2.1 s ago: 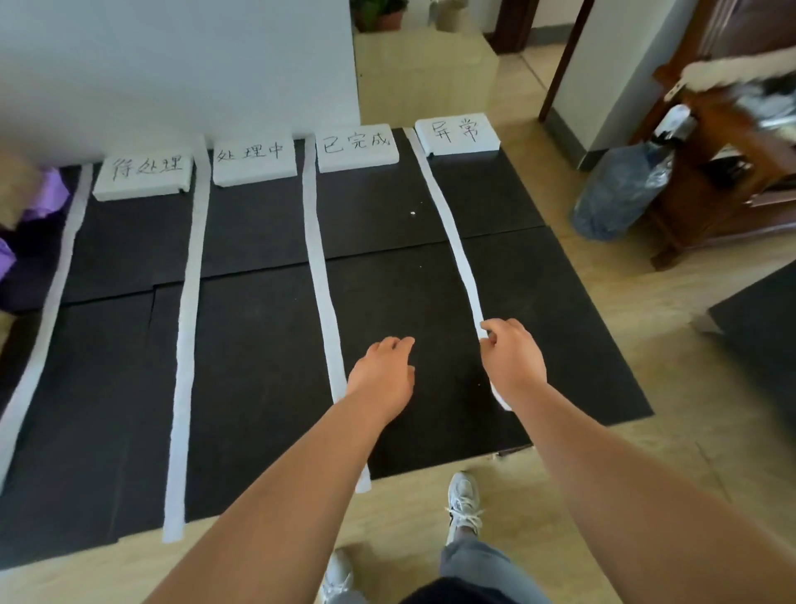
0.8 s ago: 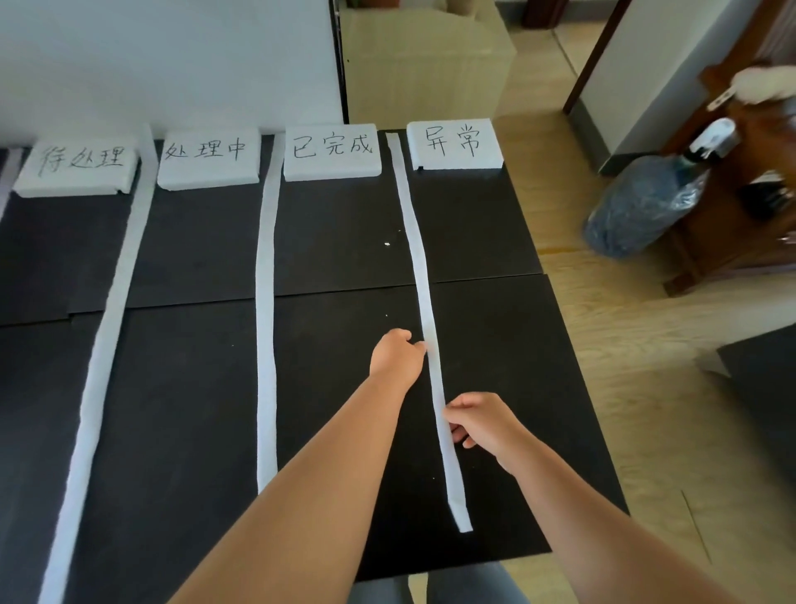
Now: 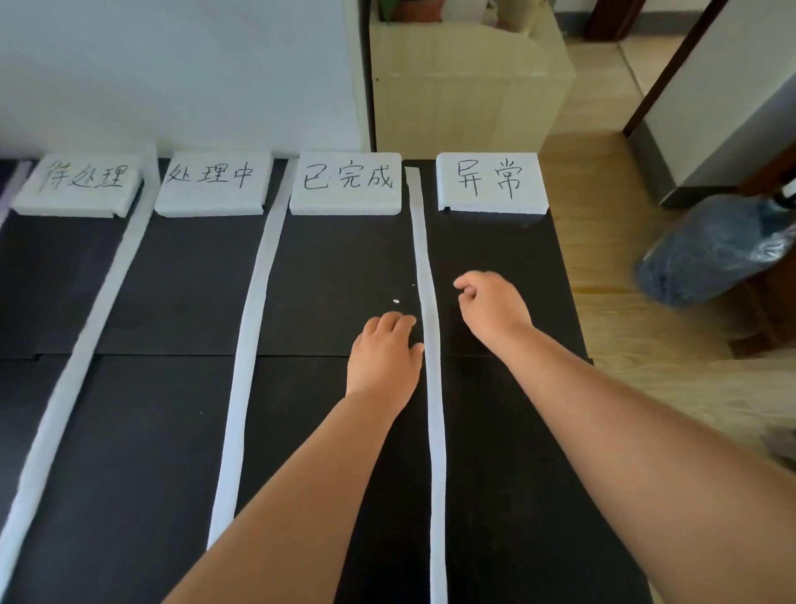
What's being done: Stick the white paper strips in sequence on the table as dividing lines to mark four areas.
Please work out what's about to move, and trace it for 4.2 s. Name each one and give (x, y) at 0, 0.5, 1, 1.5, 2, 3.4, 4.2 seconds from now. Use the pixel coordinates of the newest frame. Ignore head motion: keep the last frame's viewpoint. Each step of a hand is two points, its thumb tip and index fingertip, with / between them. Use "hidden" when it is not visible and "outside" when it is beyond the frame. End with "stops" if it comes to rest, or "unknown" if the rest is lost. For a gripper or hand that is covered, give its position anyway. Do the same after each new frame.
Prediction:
white paper strip: (435, 392) (433, 379) (432, 386) (429, 399) (432, 403) (433, 408) (436, 402)
left hand: (420, 337)/(411, 306) (441, 322)/(436, 285) (440, 337)/(436, 301) (434, 359)/(434, 326) (431, 356)/(433, 319) (426, 461)/(433, 410) (396, 529)/(416, 490)
right hand: (468, 288)/(457, 277) (440, 250)/(434, 231) (433, 261)/(427, 246) (429, 267)/(427, 238) (432, 271)/(421, 232) (447, 354)/(427, 309) (428, 457)/(423, 409)

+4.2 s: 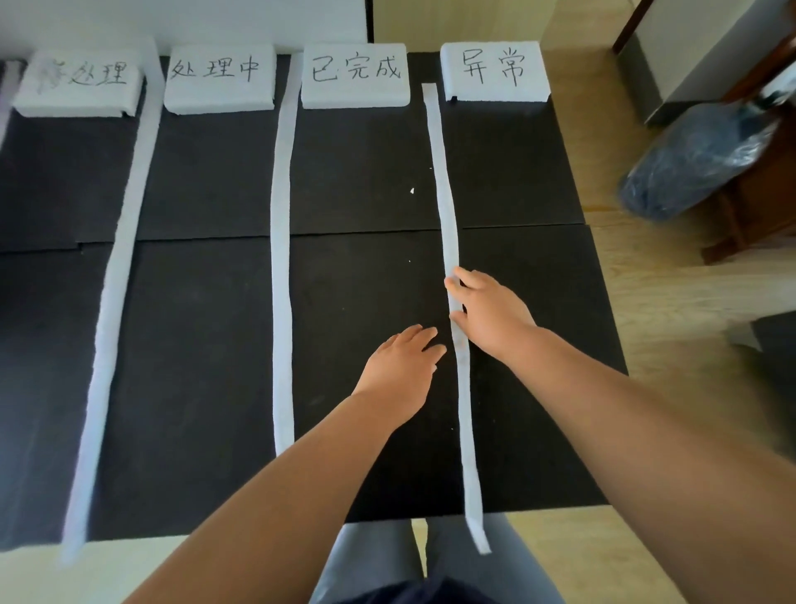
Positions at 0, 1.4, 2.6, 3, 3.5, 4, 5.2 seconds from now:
left hand: (432, 360)/(445, 333) (429, 509)/(450, 455) (433, 503)/(446, 475) (416, 430)/(433, 396) (398, 338)/(414, 320) (421, 217)/(422, 200) (446, 194)/(429, 180)
right hand: (454, 308)/(446, 272) (495, 481)/(481, 434) (519, 480)/(492, 464) (482, 395)/(491, 365) (477, 313)/(479, 304) (452, 154)/(451, 163) (441, 123)/(442, 126)

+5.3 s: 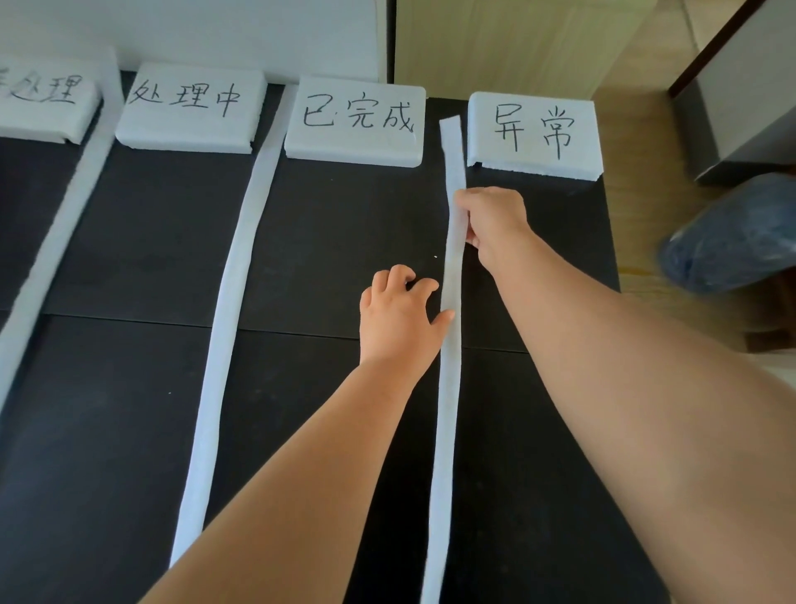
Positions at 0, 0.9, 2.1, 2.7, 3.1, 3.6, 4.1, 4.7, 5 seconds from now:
white paper strip: (449, 390) (432, 383) (435, 397) (435, 397) (444, 417) (442, 438) (439, 429) (441, 423) (444, 402)
left hand: (449, 302)/(432, 275) (434, 277)/(423, 271) (350, 573)/(369, 536) outside outside outside (358, 568)/(379, 529) (405, 415)/(413, 373) (435, 335)/(434, 292)
right hand: (458, 196)/(464, 200) (459, 173)/(463, 163) (451, 542)/(453, 514) outside outside outside (427, 572)/(435, 522) (487, 384)/(478, 353) (456, 275)/(449, 253)

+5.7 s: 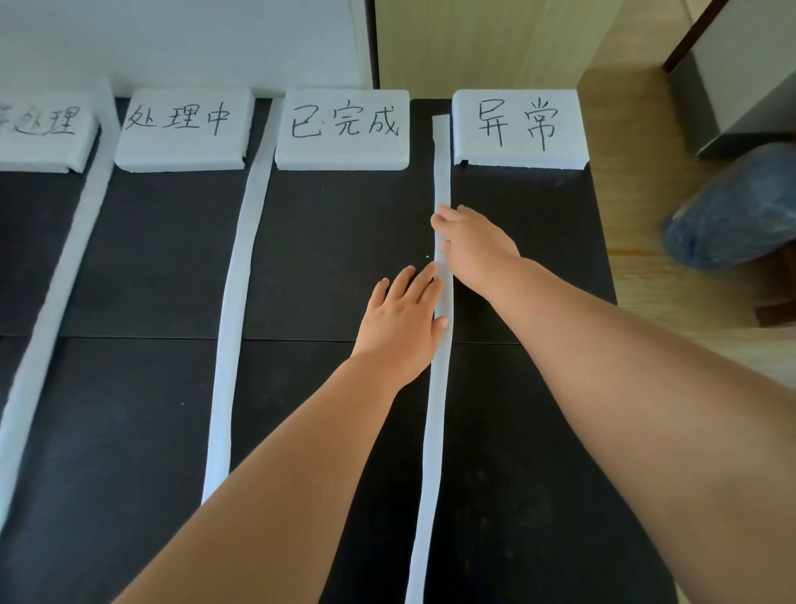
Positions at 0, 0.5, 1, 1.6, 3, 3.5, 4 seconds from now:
white paper strip: (438, 380) (438, 379) (441, 384) (446, 383) (464, 303) stops
left hand: (445, 310)/(439, 270) (444, 312)/(439, 271) (434, 379)/(435, 339) (436, 491)/(445, 437) outside outside outside
right hand: (454, 244)/(437, 215) (449, 235)/(439, 201) (466, 292)/(451, 252) (470, 356)/(449, 309) outside outside outside

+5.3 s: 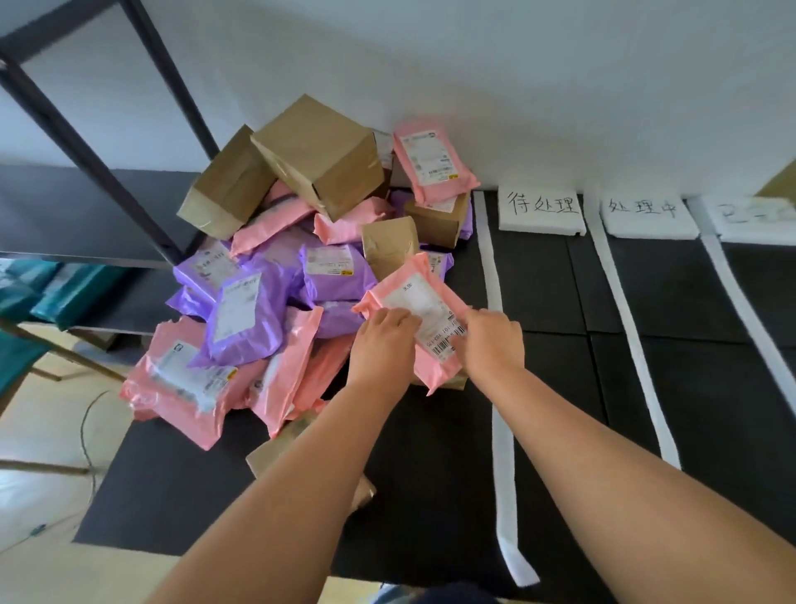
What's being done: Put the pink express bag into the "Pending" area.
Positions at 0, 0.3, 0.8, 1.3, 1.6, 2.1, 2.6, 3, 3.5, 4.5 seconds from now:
pink express bag: (420, 318) (431, 323) (489, 309) (548, 233) (590, 241) (638, 230) (743, 254) (750, 279) (743, 267) (632, 217)
left hand: (411, 342)/(417, 314) (409, 316)/(420, 289) (466, 287)/(468, 286) (515, 238)/(509, 239) (565, 251)/(546, 272) (605, 192)/(575, 179) (696, 224)/(679, 241) (751, 257)/(657, 275) (707, 302)/(633, 255) (584, 237)/(572, 244)
right hand: (452, 331)/(457, 316) (472, 324)/(462, 321) (535, 282)/(521, 262) (614, 283)/(605, 265) (687, 266)/(672, 267) (772, 257)/(760, 275) outside outside outside (761, 285)/(757, 263)

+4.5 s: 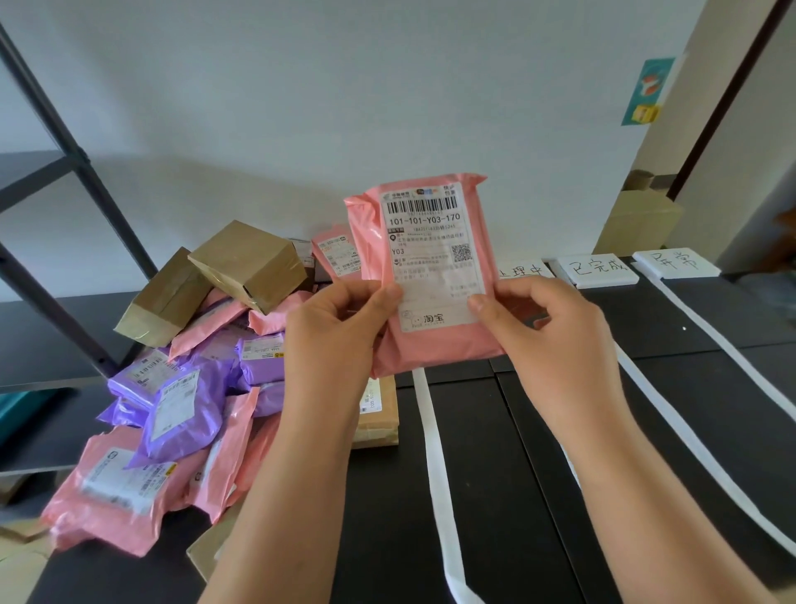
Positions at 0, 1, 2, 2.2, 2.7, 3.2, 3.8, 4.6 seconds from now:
pink express bag: (427, 274) (446, 387) (449, 307) (459, 306) (459, 317) (461, 304) (461, 302) (429, 315)
left hand: (393, 287)/(392, 292) (433, 397)/(423, 409) (432, 338)/(424, 329) (435, 333)/(428, 317) (442, 339)/(437, 337) (438, 323)/(432, 313) (444, 341)/(434, 318) (279, 422)/(285, 408)
right hand: (475, 296)/(483, 287) (487, 395)/(493, 396) (469, 322)/(467, 326) (478, 326)/(474, 327) (477, 318)/(464, 300) (481, 320)/(479, 313) (489, 325)/(482, 305) (358, 388)/(354, 366)

